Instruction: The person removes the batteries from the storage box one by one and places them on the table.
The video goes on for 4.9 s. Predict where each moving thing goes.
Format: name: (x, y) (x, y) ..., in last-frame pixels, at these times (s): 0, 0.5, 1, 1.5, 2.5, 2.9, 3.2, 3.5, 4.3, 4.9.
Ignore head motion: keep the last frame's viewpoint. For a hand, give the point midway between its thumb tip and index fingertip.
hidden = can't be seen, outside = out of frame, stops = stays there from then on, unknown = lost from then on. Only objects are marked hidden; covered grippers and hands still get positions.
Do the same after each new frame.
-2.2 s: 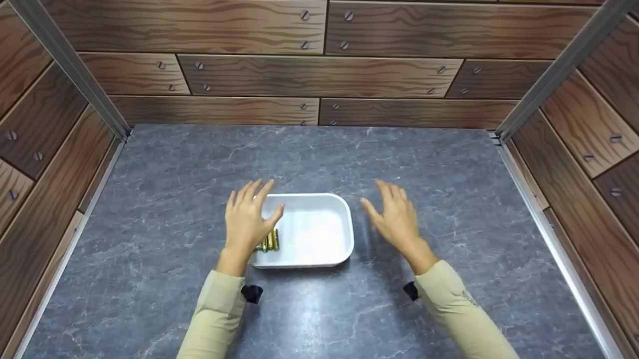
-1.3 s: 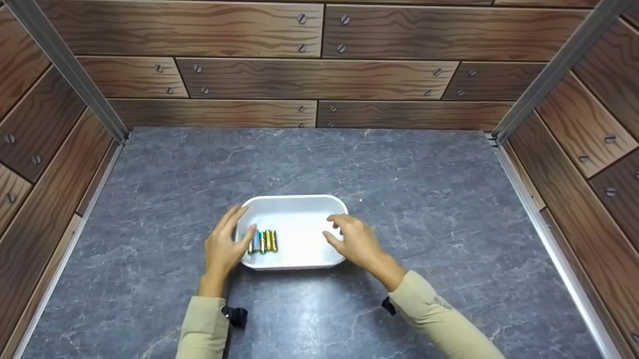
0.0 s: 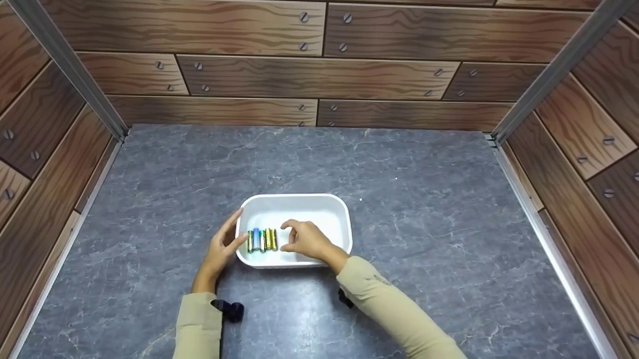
gold and black battery: (275, 239) (275, 239) (273, 238) (274, 237) (281, 232) (287, 231) (295, 231) (301, 232) (321, 229) (338, 226)
right hand: (292, 242) (286, 243) (283, 244) (284, 243) (289, 237) (296, 237) (302, 236) (308, 237) (328, 234) (344, 232)

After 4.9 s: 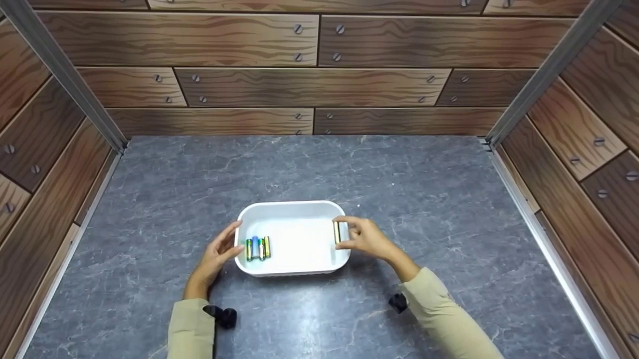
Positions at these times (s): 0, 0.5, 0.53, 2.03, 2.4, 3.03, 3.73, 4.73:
gold and black battery: (336, 232) (351, 230) (352, 230) (355, 236) stops
right hand: (342, 238) (356, 236) (356, 236) (362, 241) (362, 243) (361, 238) (355, 231) (328, 238)

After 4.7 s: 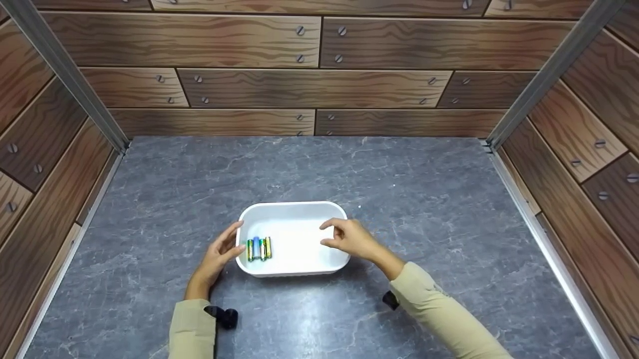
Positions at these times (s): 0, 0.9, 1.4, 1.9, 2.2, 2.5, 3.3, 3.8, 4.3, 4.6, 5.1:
gold battery: (269, 247) (269, 247) (269, 247) (269, 247) (269, 247) (269, 247) (268, 247) (269, 245) (270, 244) (271, 242) (280, 237)
right hand: (329, 239) (306, 246) (296, 250) (288, 251) (283, 249) (279, 249) (278, 251) (279, 251) (278, 248) (280, 246) (288, 242)

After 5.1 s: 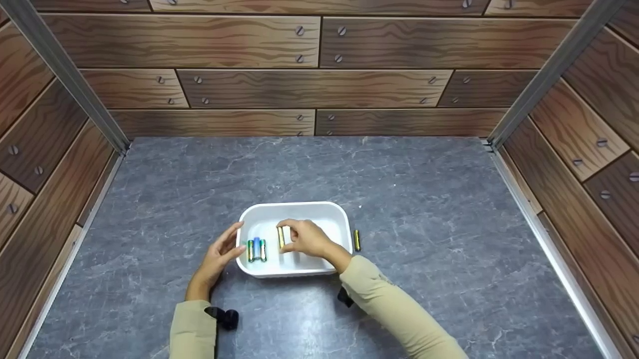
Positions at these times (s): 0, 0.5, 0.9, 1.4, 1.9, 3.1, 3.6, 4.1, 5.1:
gold battery: (281, 237) (287, 240) (293, 240) (307, 240) (319, 236) (353, 233) (361, 235) stops
right hand: (289, 242) (295, 244) (300, 245) (313, 244) (326, 241) (357, 237) (365, 240) stops

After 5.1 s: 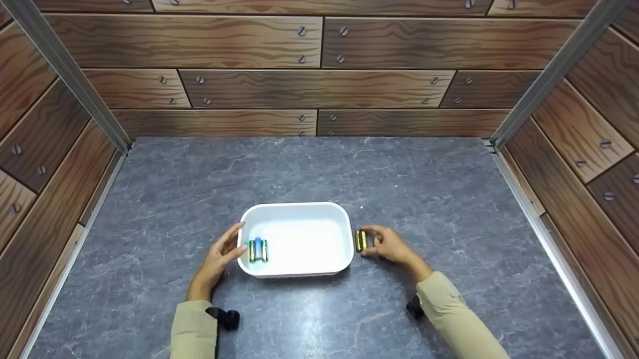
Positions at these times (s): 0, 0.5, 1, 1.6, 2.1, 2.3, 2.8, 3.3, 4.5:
right hand: (369, 244) (367, 238) (358, 237) (339, 244) (325, 248) (319, 251) (305, 256) (292, 257) (276, 253)

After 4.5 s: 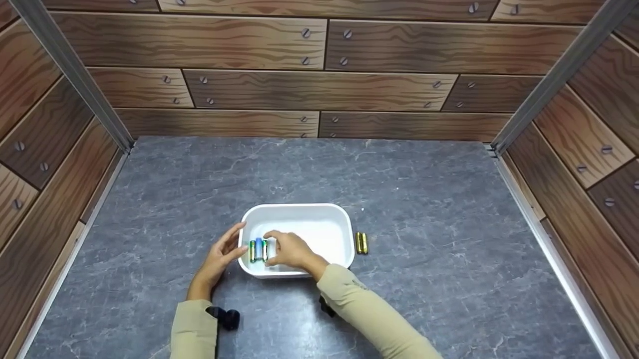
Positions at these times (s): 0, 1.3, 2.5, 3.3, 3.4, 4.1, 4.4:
green and gold battery: (266, 250) (266, 249) (270, 246) (285, 244) (288, 243) (305, 241) (316, 239)
right hand: (277, 254) (276, 254) (280, 251) (294, 249) (296, 248) (313, 245) (322, 244)

